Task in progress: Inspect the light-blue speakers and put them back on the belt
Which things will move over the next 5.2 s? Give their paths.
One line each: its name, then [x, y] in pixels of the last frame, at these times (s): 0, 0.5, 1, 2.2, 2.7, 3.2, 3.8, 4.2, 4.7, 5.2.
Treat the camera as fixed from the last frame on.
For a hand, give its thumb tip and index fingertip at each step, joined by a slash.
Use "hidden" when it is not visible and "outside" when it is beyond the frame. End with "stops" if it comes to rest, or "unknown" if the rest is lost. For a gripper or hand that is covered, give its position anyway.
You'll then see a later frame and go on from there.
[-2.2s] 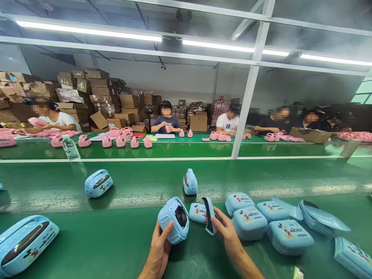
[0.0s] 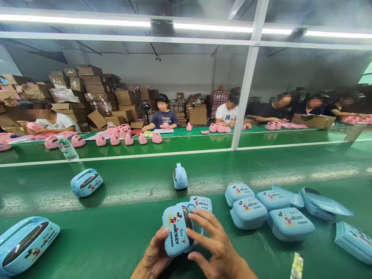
light-blue Mickey speaker: [181, 229] [183, 235] [184, 237] [183, 237] [177, 251] [182, 238] [183, 239] [182, 240] stops
light-blue Mickey cover panel: [176, 230] [190, 236] [192, 237] [176, 237] [174, 257] [187, 240] [192, 241] [193, 242] [191, 242] [190, 241]
left hand: [169, 230]/[179, 217] [184, 233]/[180, 212] [185, 233]/[180, 211] [167, 227]/[185, 223] [157, 265]/[175, 213] [178, 235]/[177, 209] [187, 232]/[179, 214] [187, 231]/[179, 216] [187, 230]/[179, 215] [185, 226]/[180, 215]
right hand: [190, 257]/[185, 235] [184, 270]/[185, 222] outside/[185, 222] [193, 260]/[192, 215] [191, 270]/[188, 231] [187, 273]/[189, 221] outside/[186, 219] outside/[185, 219] outside/[184, 220] outside/[180, 219]

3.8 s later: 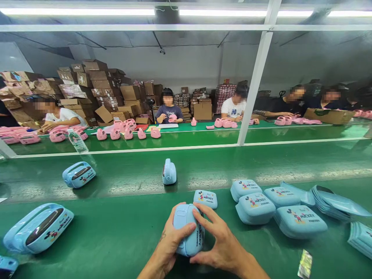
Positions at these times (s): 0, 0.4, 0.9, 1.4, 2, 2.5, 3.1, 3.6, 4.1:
light-blue Mickey speaker: [188, 229] [188, 230] [186, 230] [185, 228] [191, 218] [192, 222] [194, 219] [207, 230] [207, 228]
light-blue Mickey cover panel: [198, 232] [198, 232] [196, 232] [195, 231] [190, 235] [190, 237] [196, 236] hidden hidden
left hand: [193, 222]/[184, 206] [193, 222]/[184, 207] [192, 221]/[184, 207] [191, 217]/[185, 206] [188, 226]/[182, 199] [192, 222]/[186, 204] [194, 232]/[190, 205] [213, 245]/[203, 217] [211, 253]/[202, 216]
right hand: [192, 267]/[192, 211] [191, 268]/[191, 211] [188, 271]/[189, 212] [186, 272]/[185, 210] [199, 232]/[201, 200] [200, 233]/[197, 208] [200, 234]/[200, 199] [224, 201]/[203, 210] [221, 209]/[206, 212]

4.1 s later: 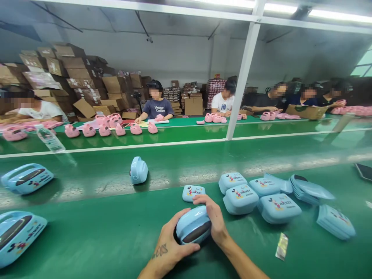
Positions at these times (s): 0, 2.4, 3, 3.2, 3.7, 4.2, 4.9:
light-blue Mickey speaker: [194, 226] [101, 268] [171, 225] [171, 227] [172, 228] [178, 234] [182, 229]
light-blue Mickey cover panel: hidden outside [163, 231] [163, 232] [165, 232] [180, 253] [183, 232]
left hand: [197, 249]/[190, 213] outside/[95, 267] [156, 224]/[171, 220] [157, 222]/[172, 219] [159, 221]/[174, 219] [176, 253]/[172, 218] [169, 240]/[169, 204]
right hand: [207, 205]/[193, 209] [184, 241]/[178, 224] [184, 241]/[184, 214] [184, 240]/[183, 215] [185, 247]/[187, 209] [191, 249]/[189, 207] [195, 219]/[189, 203]

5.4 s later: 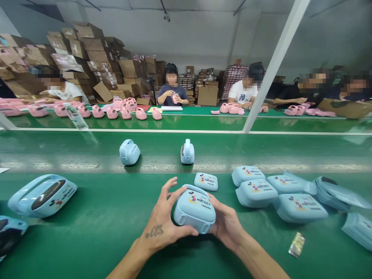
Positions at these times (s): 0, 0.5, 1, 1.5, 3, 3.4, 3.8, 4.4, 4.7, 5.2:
light-blue Mickey speaker: [194, 210] [200, 236] [191, 203] [190, 229] [194, 223] [197, 234] [197, 236] [194, 227] [197, 226] [202, 225]
light-blue Mickey cover panel: [196, 205] [199, 209] [202, 214] [206, 221] [200, 235] [199, 246] [201, 247] [199, 235] [200, 236] [207, 236]
small blade with yellowish wrapped handle: [297, 244] [297, 244] [297, 244] [297, 244] [297, 244] [297, 244] [294, 248] [275, 251] [264, 245] [215, 208]
left hand: [196, 236]/[188, 188] outside/[197, 215] [184, 208]/[180, 195] unknown
right hand: [207, 199]/[197, 192] [234, 265]/[229, 206] [193, 220]/[201, 202] [209, 245]/[191, 198] [215, 225]/[208, 195] [310, 255]/[282, 232] [306, 253]/[302, 252] [284, 253]/[281, 250] [269, 245]/[270, 243] [220, 218]/[222, 218]

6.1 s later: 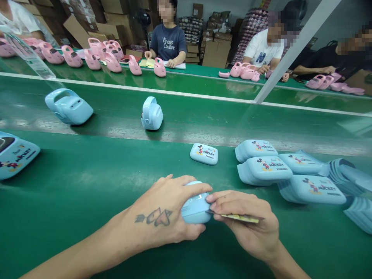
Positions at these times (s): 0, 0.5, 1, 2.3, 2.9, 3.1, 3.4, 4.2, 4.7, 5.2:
light-blue Mickey speaker: [195, 204] [194, 204] [193, 203] [194, 201] [191, 197] [191, 198] [191, 199] [193, 199] [193, 203] [192, 197]
light-blue Mickey cover panel: [198, 217] [197, 218] [197, 215] [196, 213] [193, 208] [193, 209] [193, 210] [195, 210] [196, 214] [195, 209]
small blade with yellowish wrapped handle: [237, 218] [237, 224] [241, 206] [243, 213] [241, 203] [239, 204] [240, 208] [240, 216] [250, 199] [255, 208]
left hand: [201, 228]/[212, 197] [201, 226]/[212, 200] [201, 226]/[213, 197] [208, 222]/[206, 198] [205, 219]/[204, 194] [205, 218]/[205, 193] [206, 220]/[205, 193] [206, 219]/[207, 193] [200, 248]/[210, 189] [201, 221]/[196, 170]
right hand: [215, 215]/[212, 220] [219, 214]/[213, 224] [218, 210]/[219, 214] [217, 210]/[217, 217] [216, 206]/[216, 208] [215, 205]/[215, 207] [214, 206]/[213, 210] [215, 208]/[213, 215] [257, 204]/[256, 191] [206, 165]/[190, 170]

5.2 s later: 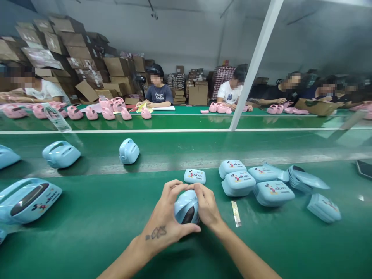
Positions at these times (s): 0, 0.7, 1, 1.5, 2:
light-blue Mickey speaker: [187, 208] [187, 204] [184, 199] [175, 202] [174, 202]
light-blue Mickey cover panel: [191, 217] [192, 217] [189, 211] [171, 214] hidden
left hand: [196, 228]/[187, 187] [191, 221]/[184, 198] [186, 216]/[180, 192] [168, 205]/[171, 189] [158, 185]/[173, 190]
right hand: [194, 183]/[184, 190] [204, 184]/[191, 192] [201, 183]/[185, 187] [176, 216]/[179, 191] [173, 225]/[179, 194]

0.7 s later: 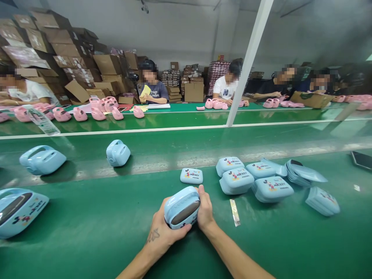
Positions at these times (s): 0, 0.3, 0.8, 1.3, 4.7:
light-blue Mickey speaker: [183, 208] [179, 204] [169, 208] [169, 207] [169, 154]
light-blue Mickey speaker: [20, 212] [20, 212] [20, 212] [20, 212] [171, 200]
light-blue Mickey cover panel: [189, 222] [184, 216] [165, 221] hidden [168, 161]
left hand: [188, 224]/[181, 201] [183, 220]/[176, 194] [163, 210]/[167, 191] [152, 189]/[169, 193] [155, 187]/[158, 191]
right hand: [201, 185]/[188, 193] [198, 184]/[181, 189] [172, 221]/[176, 194] [170, 229]/[176, 196] [161, 239]/[172, 190]

